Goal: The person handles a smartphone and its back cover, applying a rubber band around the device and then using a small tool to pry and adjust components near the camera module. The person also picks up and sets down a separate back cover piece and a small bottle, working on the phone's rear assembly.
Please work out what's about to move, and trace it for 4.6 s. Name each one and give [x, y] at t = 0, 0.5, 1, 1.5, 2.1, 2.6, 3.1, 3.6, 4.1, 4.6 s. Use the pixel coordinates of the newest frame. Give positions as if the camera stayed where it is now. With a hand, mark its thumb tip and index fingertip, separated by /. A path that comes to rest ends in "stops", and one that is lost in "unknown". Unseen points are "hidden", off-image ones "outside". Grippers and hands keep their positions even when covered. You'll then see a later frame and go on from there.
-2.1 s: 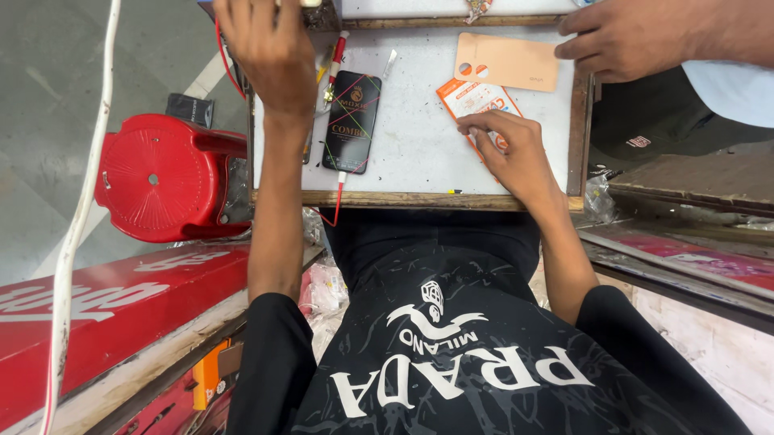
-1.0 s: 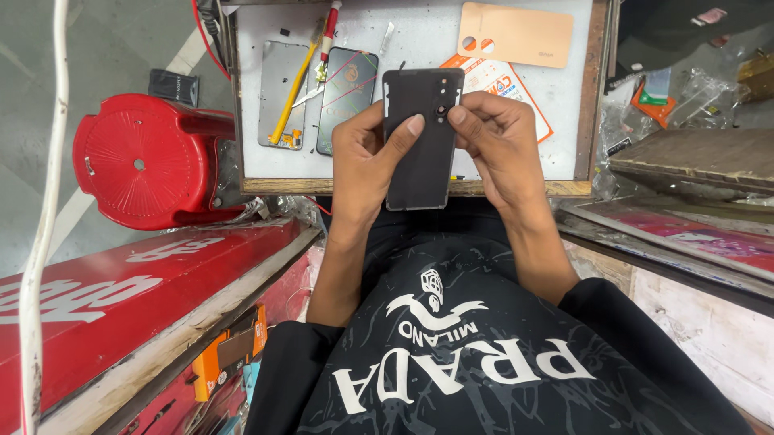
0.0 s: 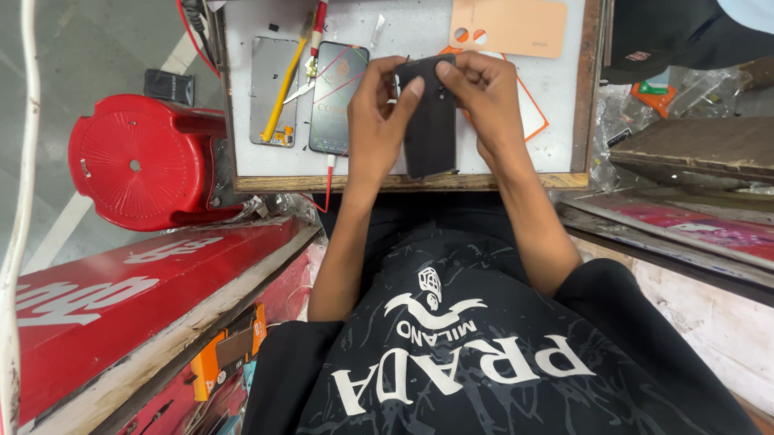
smartphone with printed COMBO screen film: [337, 99] [337, 99] [337, 99] [337, 84] [267, 87] [347, 102] [340, 112] stops
yellow and red wired tool: [300, 58] [300, 58] [300, 58] [300, 58] [300, 58] [300, 58] [284, 58] [275, 60] [279, 57] [275, 47]
left hand: [416, 84]/[408, 70] [487, 266]/[506, 266] [520, 327]/[541, 331] [373, 114]/[332, 78] [287, 116]/[253, 103] [360, 135]/[338, 96] [326, 56]/[322, 54] [323, 61]/[324, 57] [334, 50]/[336, 41] [325, 15]/[329, 12]
right hand: [439, 64]/[436, 77] [444, 59]/[446, 77] [445, 59]/[449, 77] [450, 60]/[448, 75] [455, 57]/[450, 73] [460, 59]/[451, 72] [457, 62]/[452, 76] [456, 60]/[450, 75] [449, 71]/[446, 60] [444, 82]/[455, 47]

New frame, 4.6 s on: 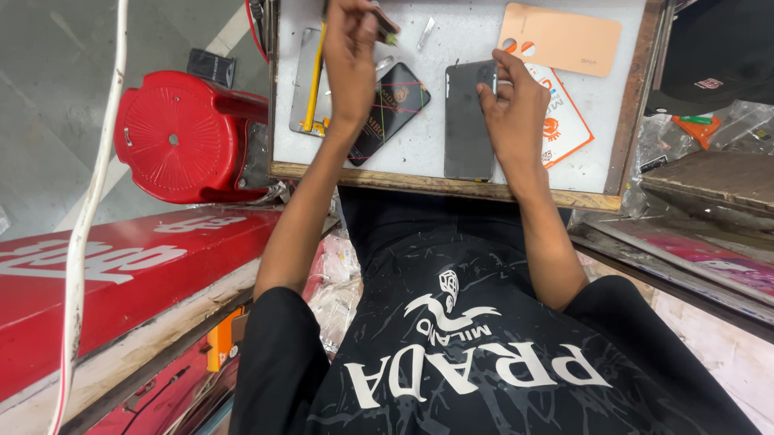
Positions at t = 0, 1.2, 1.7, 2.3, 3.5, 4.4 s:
black smartphone body without back cover: [469, 121] [466, 122] [468, 113] [475, 127] [480, 149] [479, 143]
small metal razor blade: hidden [282, 86] [428, 94] [480, 84] [491, 114] [481, 100]
yellow and red wired tool: [324, 42] [292, 47] [312, 45] stops
left hand: [372, 15]/[376, 12] [254, 74]/[262, 64] [432, 101]/[430, 76] [475, 96]/[470, 79] [482, 126]/[482, 120] [475, 106]/[474, 95]
right hand: [480, 89]/[495, 55] [340, 210]/[316, 190] [447, 112]/[508, 62] [486, 115]/[496, 86] [517, 122]/[517, 123] [499, 109]/[497, 100]

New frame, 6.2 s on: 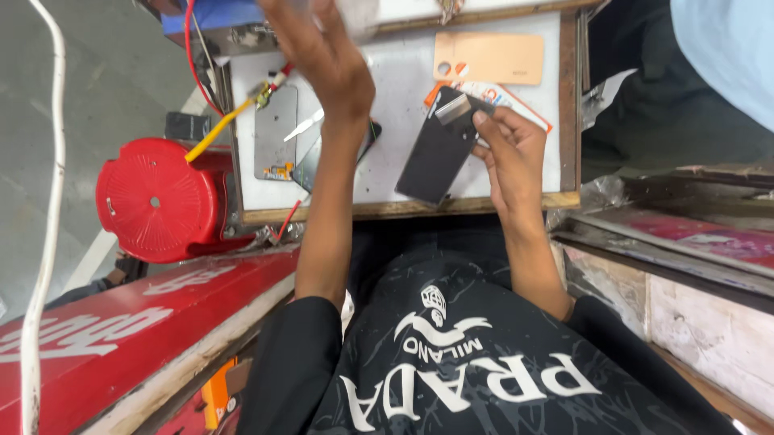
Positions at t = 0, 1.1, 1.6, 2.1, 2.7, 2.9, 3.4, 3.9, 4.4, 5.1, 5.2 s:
black smartphone body without back cover: [444, 146] [436, 134] [435, 139] [440, 131] [435, 144] [427, 149] [430, 150] [434, 158] [439, 168] [441, 177] [439, 185]
small metal razor blade: [452, 110] [443, 107] [447, 103] [447, 103] [438, 121] [451, 121] [431, 119] [436, 119] [437, 123] [435, 132] [433, 142]
small clear plastic bottle: [356, 17] hidden [376, 52] hidden hidden hidden hidden hidden hidden hidden hidden
left hand: outside [452, 160]/[447, 99] [403, 45]/outside [361, 4]/outside [439, 124]/[435, 110] [445, 131]/[441, 111] [424, 134]/[425, 119] [428, 131]/[431, 121] [425, 128]/[430, 119] [417, 138]/[424, 128] [420, 145]/[424, 139]
right hand: [479, 114]/[473, 112] [468, 116]/[458, 113] [472, 116]/[459, 114] [481, 114]/[469, 108] [463, 124]/[458, 121] [456, 128]/[449, 126] [458, 129]/[451, 125] [463, 129]/[457, 134] [460, 129]/[460, 135] [458, 134]/[455, 134] [456, 142]/[453, 144]

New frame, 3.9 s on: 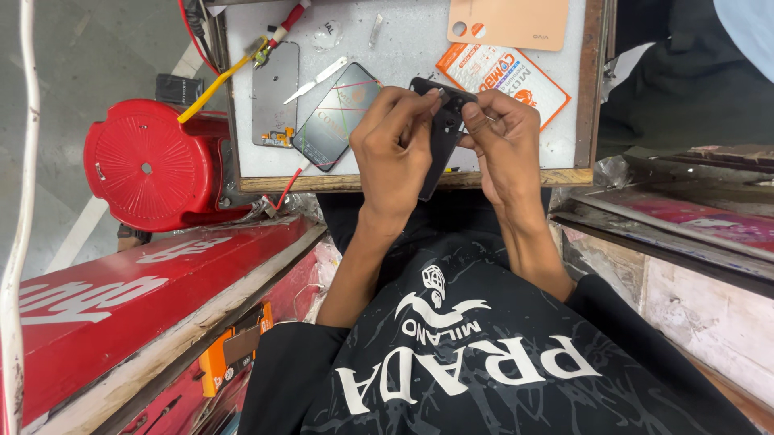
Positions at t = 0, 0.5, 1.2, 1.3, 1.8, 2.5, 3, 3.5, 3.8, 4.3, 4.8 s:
black smartphone body without back cover: [435, 137] [440, 147] [442, 157] [440, 165] [422, 120] [420, 124] [423, 123] [422, 126] [418, 123] [420, 128] [424, 127]
small metal razor blade: [438, 94] [438, 99] [435, 108] [434, 120] [414, 81] [415, 81] [418, 82] [417, 84] [410, 87] [417, 88] [417, 88]
left hand: [429, 106]/[433, 95] [426, 104]/[431, 93] [417, 115]/[425, 103] [421, 122]/[425, 116] [406, 94]/[410, 82] [413, 85]/[413, 75] [405, 88]/[412, 75] [411, 84]/[411, 79] [409, 86]/[401, 90] [407, 91]/[404, 85] [411, 91]/[411, 86]
right hand: [466, 106]/[459, 111] [462, 106]/[462, 112] [461, 112]/[457, 112] [458, 120]/[455, 123] [444, 87]/[438, 90] [446, 82]/[439, 83] [444, 80]/[439, 80] [444, 82]/[438, 83] [437, 83]/[432, 80] [441, 82]/[434, 81] [442, 95]/[440, 87]

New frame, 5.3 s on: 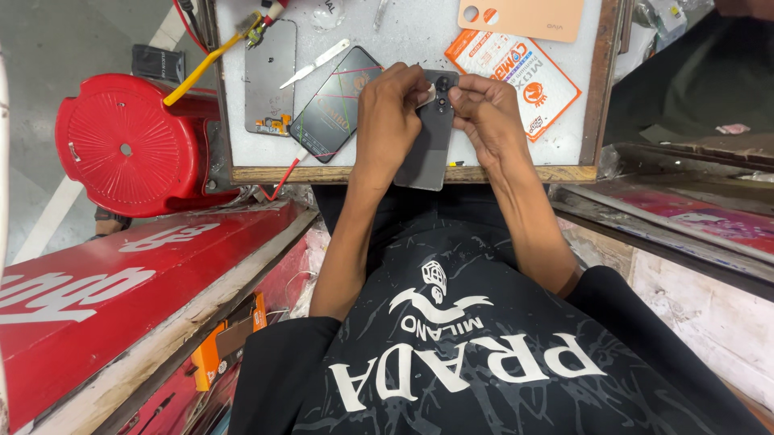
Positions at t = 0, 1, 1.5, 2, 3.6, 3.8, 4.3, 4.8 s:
black smartphone body without back cover: [428, 129] [428, 131] [427, 121] [438, 99] [449, 86] [451, 81] [440, 84] [437, 86]
small metal razor blade: [427, 95] [424, 103] [433, 89] [433, 89] [433, 89] [433, 89] [438, 66] [440, 68]
left hand: [415, 92]/[421, 85] [414, 97]/[417, 91] [408, 51]/[396, 28] unknown
right hand: [450, 90]/[447, 87] [449, 91]/[447, 85] [454, 84]/[451, 78] [476, 67]/[470, 63] [492, 58]/[487, 54] [491, 52]/[487, 46] [467, 61]/[460, 55] [462, 62]/[458, 55]

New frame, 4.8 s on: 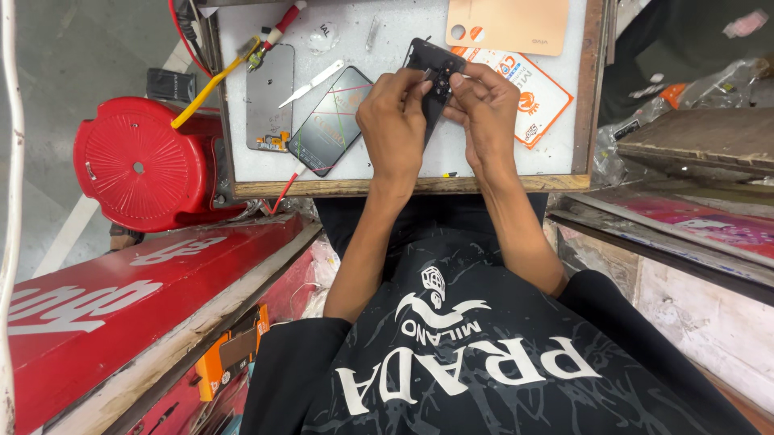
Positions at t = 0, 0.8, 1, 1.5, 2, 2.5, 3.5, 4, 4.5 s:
black smartphone body without back cover: [429, 97] [428, 107] [429, 108] [429, 107] [429, 104] [430, 107] [420, 94] [416, 86] [418, 78]
small metal razor blade: [427, 80] [425, 84] [427, 84] [421, 93] [422, 91] [424, 93] [419, 101] [421, 100] [426, 94]
left hand: [422, 80]/[419, 72] [407, 87]/[424, 73] [408, 88]/[423, 75] [408, 94]/[414, 87] [409, 94]/[416, 87] [420, 94]/[428, 81] [409, 99]/[417, 89] [422, 95]/[418, 97] [427, 89]/[423, 94]
right hand: [452, 73]/[448, 67] [449, 80]/[446, 78] [450, 78]/[448, 76] [448, 77]/[446, 76] [450, 79]/[449, 78] [452, 90]/[448, 82] [451, 83]/[448, 81] [455, 78]/[451, 78] [459, 73]/[454, 73]

